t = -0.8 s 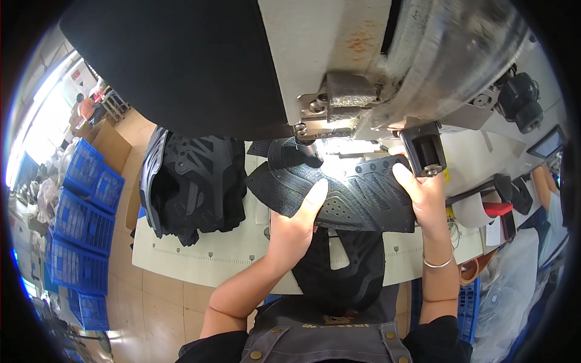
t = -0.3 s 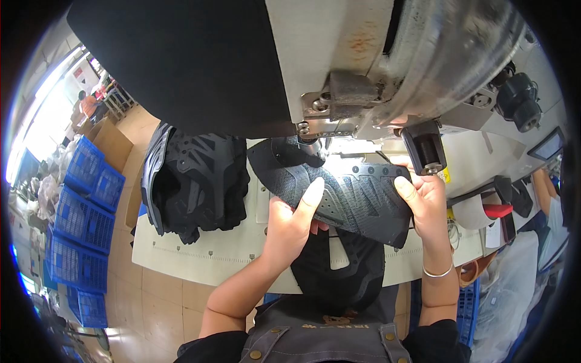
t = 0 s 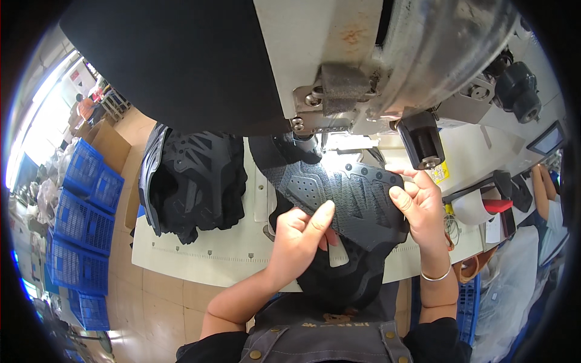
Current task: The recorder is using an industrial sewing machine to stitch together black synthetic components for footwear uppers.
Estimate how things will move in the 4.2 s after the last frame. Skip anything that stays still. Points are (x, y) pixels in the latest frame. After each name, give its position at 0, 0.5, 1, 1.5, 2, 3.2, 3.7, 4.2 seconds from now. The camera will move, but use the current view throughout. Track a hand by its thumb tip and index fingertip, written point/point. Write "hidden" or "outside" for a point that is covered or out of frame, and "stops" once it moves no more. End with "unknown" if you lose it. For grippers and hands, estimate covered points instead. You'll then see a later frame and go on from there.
black shoe upper: (336, 189) (331, 197) (332, 186) (328, 174) (325, 161) hidden hidden hidden
black shoe upper: (340, 274) (340, 274) (340, 274) (340, 274) (340, 274) (340, 274) (344, 261) (335, 219)
left hand: (332, 209)/(335, 228) (314, 237)/(322, 231) (286, 211)/(287, 208) (281, 163)/(282, 164) (274, 145)/(276, 144) (312, 272)/(301, 243) (301, 242)/(320, 237) (299, 191)/(303, 174)
right hand: (393, 190)/(390, 169) (395, 216)/(403, 183) (393, 231)/(396, 204) (395, 186)/(392, 168) (390, 161)/(387, 148) (381, 222)/(392, 199) (395, 222)/(388, 204) (395, 190)/(388, 173)

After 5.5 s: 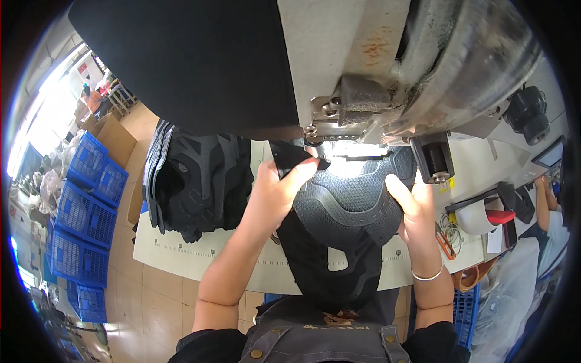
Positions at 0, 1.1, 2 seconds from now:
black shoe upper: (345, 189) (326, 199) (346, 195)
left hand: (309, 162)/(316, 162) (332, 201)/(332, 191) (323, 182)/(323, 169)
right hand: (390, 179)/(388, 167) (406, 220)/(405, 207) (407, 171)/(405, 153)

